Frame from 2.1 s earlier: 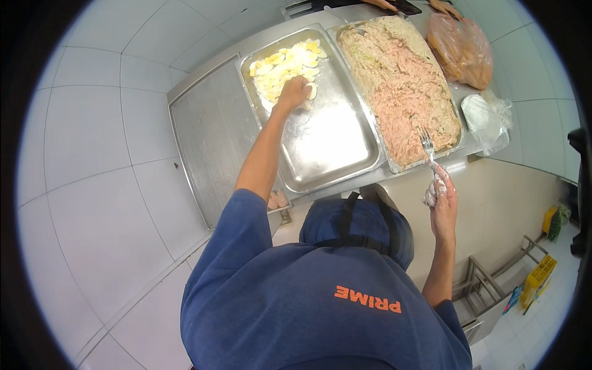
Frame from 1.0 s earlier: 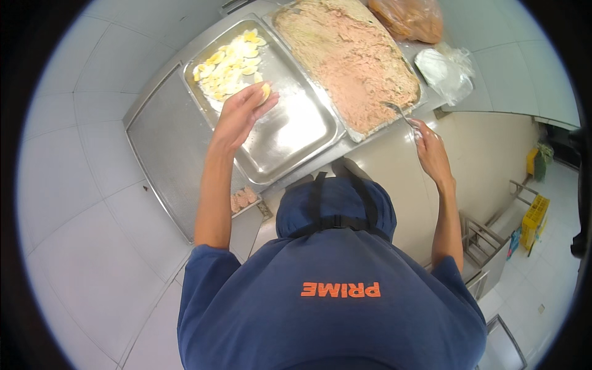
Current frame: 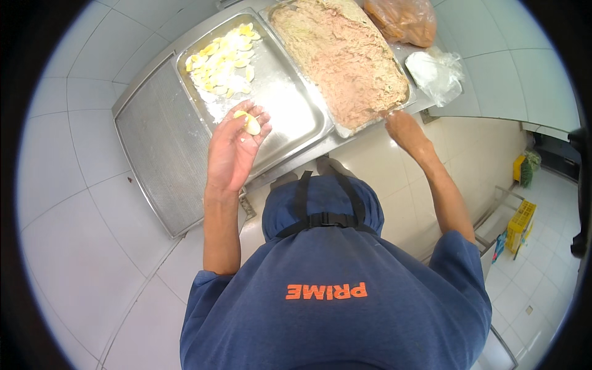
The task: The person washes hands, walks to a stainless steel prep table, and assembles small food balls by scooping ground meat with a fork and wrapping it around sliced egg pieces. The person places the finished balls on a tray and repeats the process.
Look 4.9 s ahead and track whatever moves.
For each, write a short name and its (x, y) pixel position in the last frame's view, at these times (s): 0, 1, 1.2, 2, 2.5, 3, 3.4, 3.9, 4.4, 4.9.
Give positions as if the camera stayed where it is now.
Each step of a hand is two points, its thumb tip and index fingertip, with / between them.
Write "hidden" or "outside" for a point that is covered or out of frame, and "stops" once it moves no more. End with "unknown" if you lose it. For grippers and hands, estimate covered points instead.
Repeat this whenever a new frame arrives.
metal fork: (386, 115) (367, 110) (353, 118) (361, 119) (384, 115) (379, 113) (368, 99) (347, 109) (364, 116) (363, 115)
boiled egg slice: (249, 122) (319, 105) hidden hidden hidden hidden hidden hidden hidden hidden
ground meat ball: hidden (337, 87) (325, 93) (302, 118) (295, 120) (299, 122) (290, 96) (296, 89) (310, 112) (308, 125)
left hand: (240, 116)/(251, 105) (280, 85)/(322, 74) (282, 82)/(321, 70) (291, 76)/(324, 93) (292, 65)/(323, 108) (303, 75)/(326, 112) (282, 82)/(295, 83) (284, 77)/(312, 75) (310, 87)/(338, 98) (307, 79)/(335, 115)
right hand: (390, 122)/(387, 114) (381, 151)/(373, 121) (373, 155)/(358, 125) (389, 144)/(371, 126) (403, 135)/(386, 120) (404, 131)/(385, 113) (397, 130)/(379, 107) (378, 137)/(360, 115) (393, 138)/(375, 119) (400, 134)/(378, 119)

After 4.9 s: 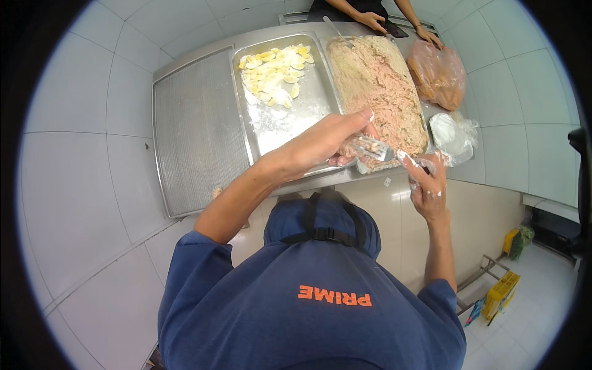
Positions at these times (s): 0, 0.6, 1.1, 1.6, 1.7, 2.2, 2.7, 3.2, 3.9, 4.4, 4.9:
metal fork: (390, 154) (396, 143) (385, 149) (383, 155) (384, 156) (388, 156) (390, 151) (394, 144) (384, 154) (380, 150) (361, 143)
ground meat ball: (352, 147) (337, 118) (351, 133) (345, 126) (345, 126) (340, 130) (348, 145) (338, 139) (340, 127) (335, 131) (311, 131)
left hand: (364, 111)/(374, 146) (337, 114)/(342, 111) (350, 113)/(371, 122) (346, 108)/(365, 118) (347, 109)/(365, 117) (349, 106)/(368, 123) (357, 107)/(370, 138) (343, 113)/(356, 127) (342, 109)/(353, 123) (334, 100)/(358, 127) (309, 124)/(322, 123)
right hand: (415, 177)/(402, 159) (415, 177)/(404, 150) (404, 181)/(395, 157) (401, 181)/(392, 160) (401, 181)/(391, 161) (409, 179)/(397, 161) (415, 175)/(400, 156) (418, 170)/(404, 149) (405, 177)/(394, 157) (402, 176)/(390, 155) (390, 171)/(374, 150)

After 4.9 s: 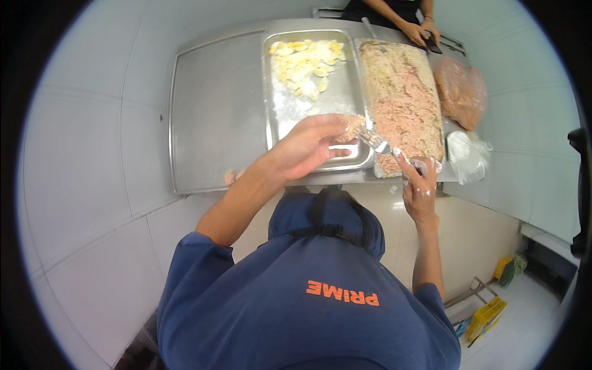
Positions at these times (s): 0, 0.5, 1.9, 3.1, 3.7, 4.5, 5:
metal fork: (385, 148) (384, 147) (421, 161) (404, 174) (404, 174) (403, 158) (404, 155)
ground meat ball: (350, 128) (206, 168) (220, 177) stops
boiled egg slice: hidden hidden (308, 90) (317, 107) (322, 125) hidden hidden
left hand: (342, 121)/(353, 122) (213, 167)/(211, 164) (311, 95)/(313, 86) (321, 97)/(324, 97) (321, 110)/(329, 110) (379, 105)/(400, 107) (375, 103)/(391, 102)
right hand: (408, 180)/(397, 157) (407, 181)/(393, 153) (422, 195)/(426, 171) (406, 182)/(406, 173) (413, 187)/(407, 172) (409, 192)/(410, 166) (410, 187)/(410, 164)

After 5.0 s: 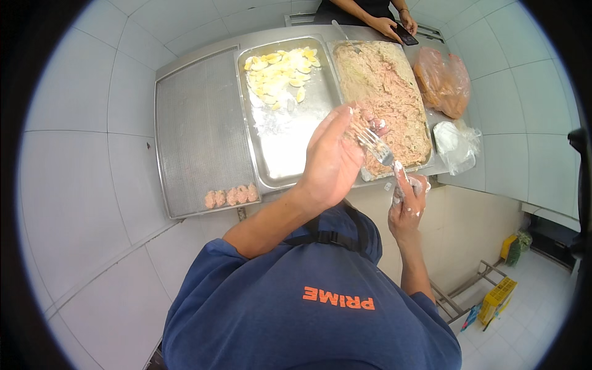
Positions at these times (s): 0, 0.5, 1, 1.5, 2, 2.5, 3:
metal fork: (387, 158) (411, 158) (399, 161) (412, 147) (391, 167) (383, 174) (402, 169)
ground meat ball: (362, 130) (361, 132) (358, 152) (333, 135) (320, 141) (325, 143) (365, 144)
left hand: (347, 113)/(365, 108) (356, 110)/(373, 121) (368, 99)/(380, 154) (332, 117)/(345, 124) (315, 134)/(320, 131) (323, 136)/(329, 129) (355, 125)/(379, 129)
right hand: (398, 189)/(394, 167) (418, 190)/(415, 168) (423, 186)/(411, 167) (423, 177)/(419, 156) (397, 178)/(395, 168) (391, 183)/(388, 171) (414, 200)/(410, 176)

